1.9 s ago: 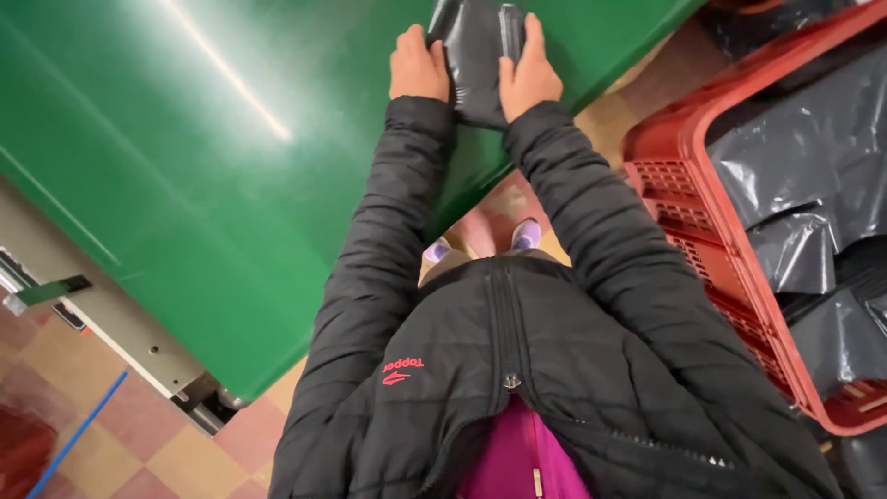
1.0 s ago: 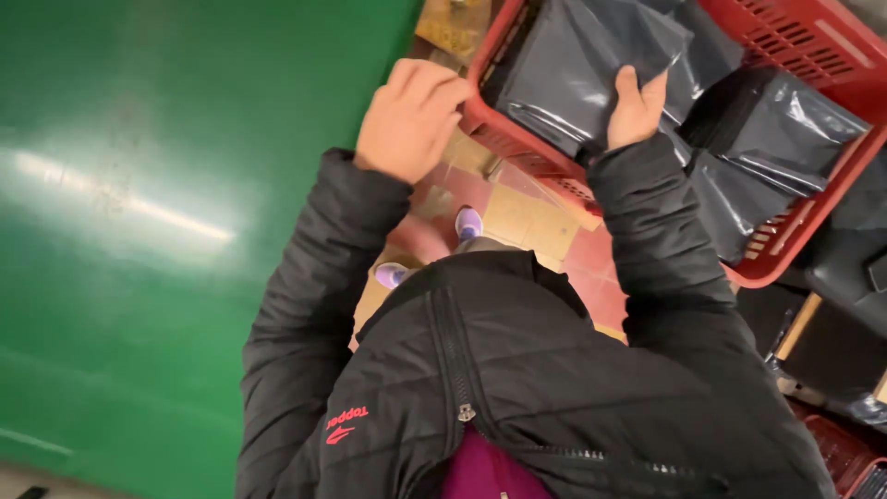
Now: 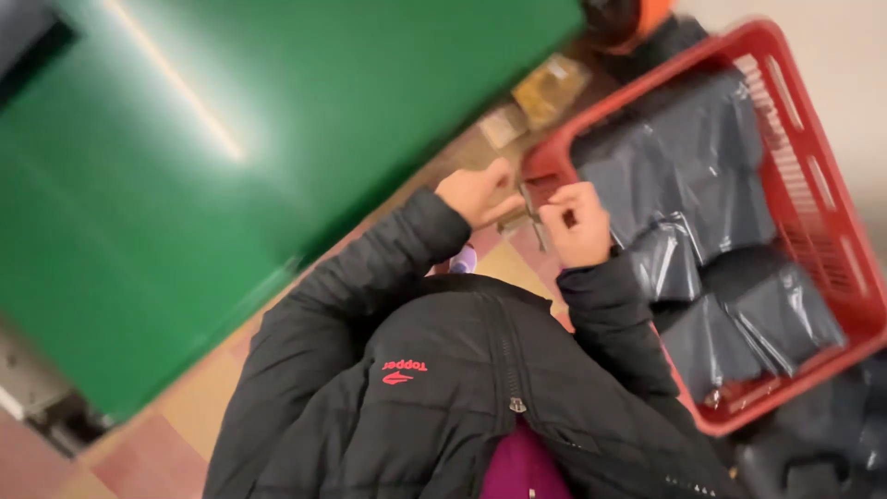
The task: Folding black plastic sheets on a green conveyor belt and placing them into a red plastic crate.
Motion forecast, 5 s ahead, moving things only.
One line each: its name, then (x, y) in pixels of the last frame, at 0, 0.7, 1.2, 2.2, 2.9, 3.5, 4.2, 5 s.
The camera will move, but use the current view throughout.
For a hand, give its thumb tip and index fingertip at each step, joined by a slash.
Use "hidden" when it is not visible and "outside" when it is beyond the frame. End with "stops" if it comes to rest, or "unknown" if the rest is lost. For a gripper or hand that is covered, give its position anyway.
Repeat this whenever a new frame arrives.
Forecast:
black plastic sheet: hidden outside outside outside outside outside (360, 26) (397, 10)
left hand: (522, 202)/(506, 179) (376, 159)/(370, 94) (323, 116)/(318, 111) outside outside (258, 58)/(247, 36) (314, 4)/(304, 7) (108, 172)/(58, 145)
right hand: (548, 204)/(559, 199) (483, 123)/(470, 126) (458, 138)/(478, 109) outside outside (366, 29)/(355, 9) (374, 45)/(370, 29) (192, 170)/(142, 141)

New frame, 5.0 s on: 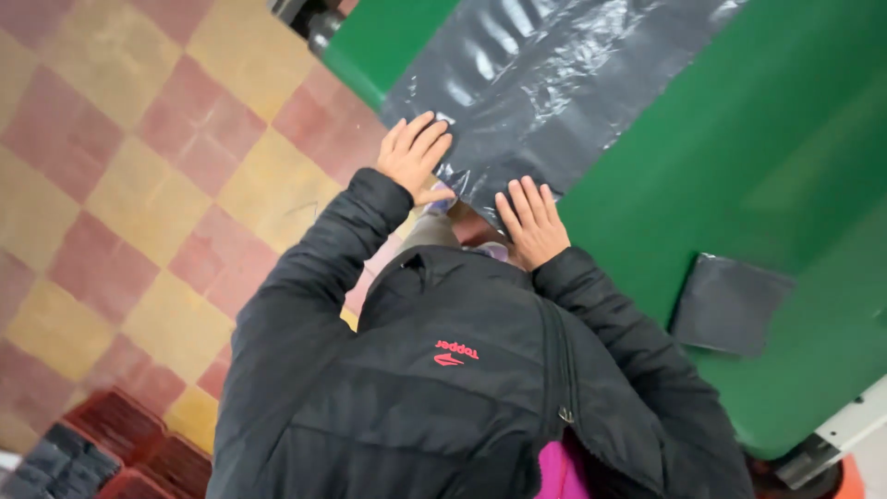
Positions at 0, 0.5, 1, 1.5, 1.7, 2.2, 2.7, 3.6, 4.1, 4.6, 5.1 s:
black plastic sheet: (730, 305) (730, 305) (730, 305) (730, 305) (730, 305) (730, 305) (730, 305) (730, 305) (730, 305) (730, 305) (654, 173)
black plastic sheet: (541, 83) (538, 72) (562, 15) (549, 0) (544, 2) outside outside (520, 27) (529, 67) (567, 90) (672, 171)
left hand: (446, 179)/(446, 136) (417, 134)/(429, 125) outside outside outside outside outside (442, 65)/(439, 59) (501, 14)/(488, 31) (562, 59)/(565, 37) (686, 144)/(679, 122)
right hand: (496, 238)/(499, 195) (531, 210)/(529, 197) outside outside outside outside outside (478, 90)/(485, 50) (519, 117)/(530, 99) (560, 129)/(578, 129) (682, 196)/(718, 206)

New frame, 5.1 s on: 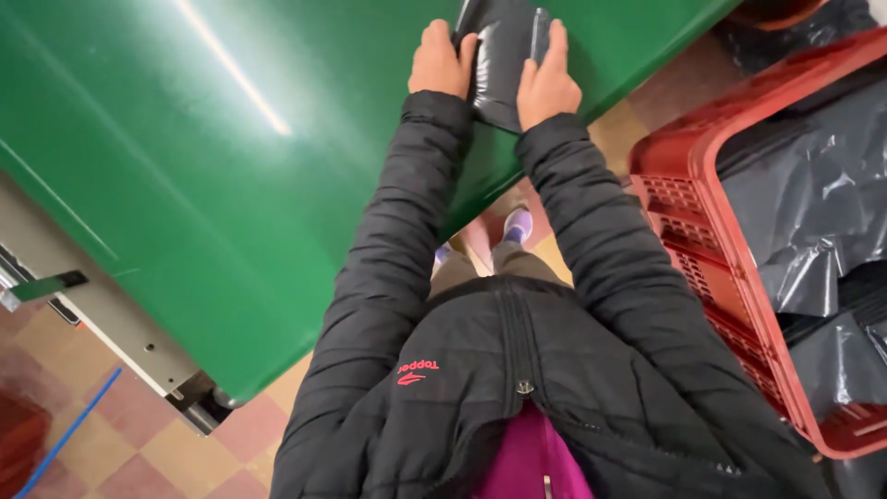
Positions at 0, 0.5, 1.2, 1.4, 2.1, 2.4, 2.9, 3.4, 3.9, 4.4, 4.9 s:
black plastic sheet: (499, 69) (542, 117) (761, 284) (748, 280) (696, 293) (706, 312) (731, 324) (731, 324) hidden hidden hidden
black plastic sheet: (499, 58) (512, 107) (756, 280) (743, 275) (694, 290) (704, 310) (732, 323) (732, 323) hidden hidden hidden
black plastic sheet: hidden hidden hidden hidden (411, 239) (411, 239) (411, 239) (411, 239) (411, 239) (358, 170) (379, 77)
left hand: (476, 33)/(448, 31) (495, 102)/(486, 79) (609, 227)/(593, 229) (618, 236)/(605, 240) (715, 318)/(734, 299) (659, 303)/(700, 278) (684, 289)/(717, 278) (689, 290)/(713, 275) (455, 315)/(433, 283) (384, 291)/(385, 282) (288, 44)/(288, 50)
right hand: (533, 58)/(567, 19) (551, 114)/(592, 38) (799, 294)/(805, 288) (760, 287)/(759, 281) (716, 288)/(746, 287) (719, 336)/(748, 331) (672, 357)/(703, 316) (664, 348)/(696, 317) (584, 306)/(576, 305) (503, 239)/(496, 229) outside

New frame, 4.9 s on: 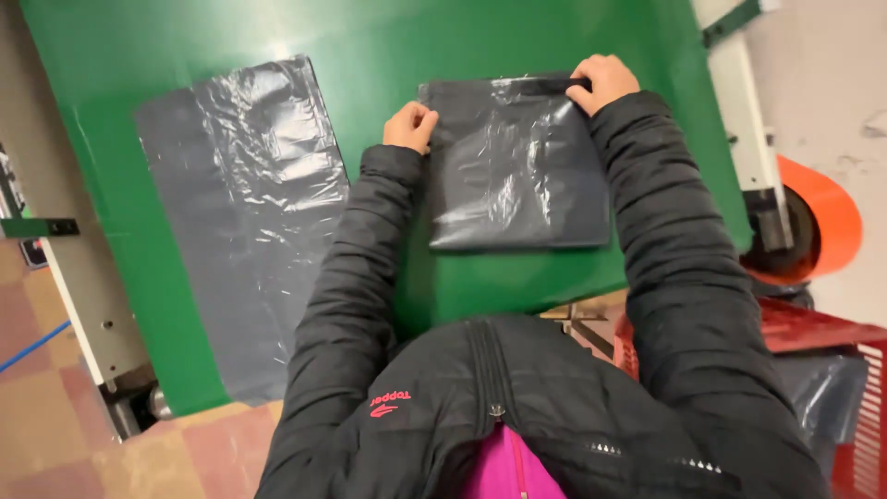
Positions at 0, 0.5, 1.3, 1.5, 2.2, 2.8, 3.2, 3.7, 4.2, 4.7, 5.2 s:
black plastic sheet: (516, 164) (522, 148) (558, 174) (562, 180) (528, 202) (487, 305) stops
black plastic sheet: (247, 222) (247, 222) (247, 222) (247, 222) (247, 222) (363, 232) (369, 242) (344, 186) (333, 206) (327, 233) (333, 250)
left hand: (436, 110)/(430, 115) (462, 124)/(455, 117) (496, 231)/(493, 194) (509, 228)/(507, 223) (503, 177)/(481, 179) (275, 360)/(273, 368) (263, 393)/(258, 387) (186, 225)/(180, 214) (242, 230)/(217, 209) (189, 247)/(252, 224) (241, 345)/(210, 318)
right hand: (570, 87)/(579, 76) (554, 90)/(563, 64) (586, 213)/(583, 200) (551, 231)/(540, 213) (552, 218)/(562, 209) (455, 332)/(448, 323) (430, 354)/(437, 343) (367, 163)/(358, 161) (321, 158)/(322, 127) (321, 245)/(309, 244) (345, 301)/(334, 297)

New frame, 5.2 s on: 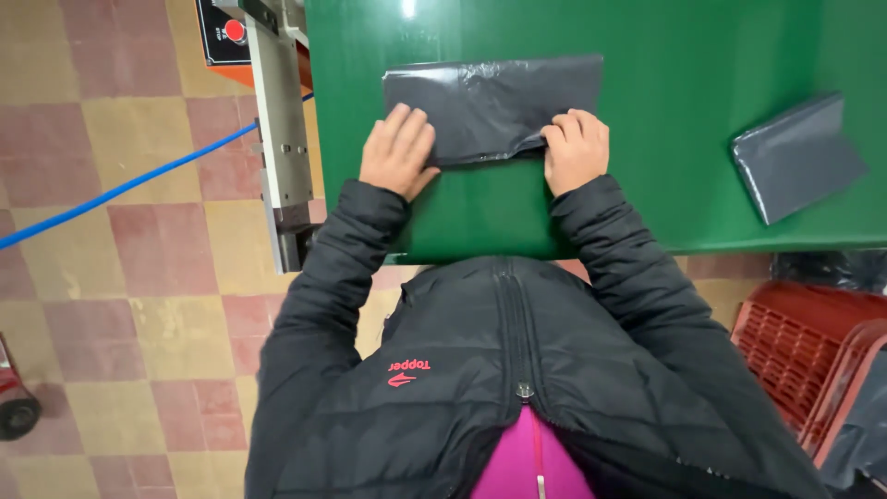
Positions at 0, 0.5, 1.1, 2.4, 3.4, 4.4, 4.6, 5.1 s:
black plastic sheet: (797, 158) (797, 158) (797, 158) (854, 261) hidden hidden hidden hidden
black plastic sheet: (493, 111) (509, 117) (506, 128) (756, 240) hidden hidden hidden hidden
black plastic sheet: hidden hidden hidden hidden (467, 98) (453, 73) outside outside
left hand: (431, 161)/(413, 115) (462, 166)/(454, 162) (479, 101)/(457, 89) (760, 230)/(787, 209) (632, 217)/(656, 185) (384, 191)/(392, 170) (375, 59)/(373, 44) outside
right hand: (546, 144)/(541, 133) (465, 200)/(452, 174) (513, 162)/(510, 148) (760, 245)/(786, 221) outside (527, 174)/(521, 158) (566, 61)/(563, 51) outside

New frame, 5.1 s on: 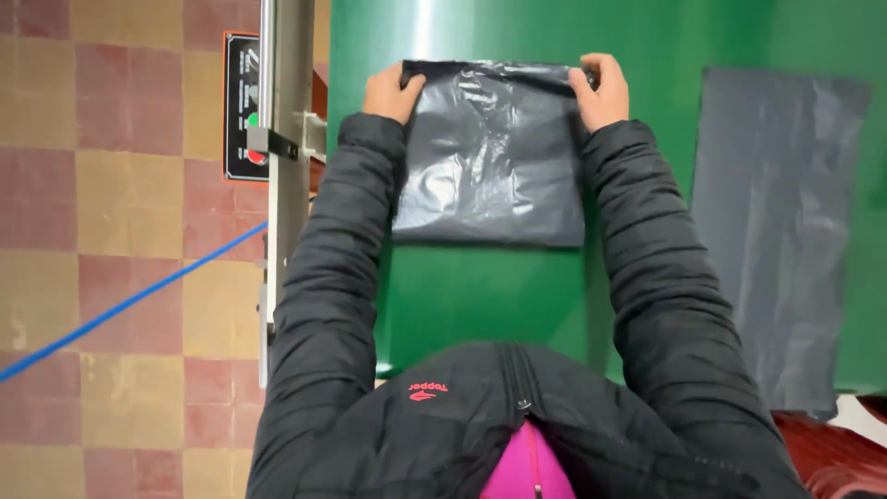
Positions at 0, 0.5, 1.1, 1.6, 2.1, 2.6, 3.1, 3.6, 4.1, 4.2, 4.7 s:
black plastic sheet: (489, 152) (485, 127) (476, 191) (474, 239) (466, 277) (468, 274) (435, 270) stops
black plastic sheet: (776, 236) (776, 236) (776, 236) (776, 236) (776, 236) (776, 236) (776, 236) (641, 279) (629, 211) (626, 213) (635, 224)
left hand: (421, 75)/(416, 65) (483, 137)/(482, 113) (378, 158)/(376, 139) (459, 273)/(446, 215) (421, 344)/(423, 332) (439, 269)/(418, 265) (563, 427)/(604, 399) (668, 432)/(673, 423) (636, 181)/(632, 174) (628, 168)/(621, 160) (692, 210)/(692, 190)
right hand: (572, 70)/(580, 63) (535, 77)/(545, 50) (512, 229)/(512, 214) (488, 252)/(517, 204) (434, 359)/(422, 335) (488, 286)/(476, 282) (588, 422)/(579, 416) (709, 419)/(741, 413) (766, 229)/(788, 214) (763, 215)/(786, 199) (740, 191)/(761, 168)

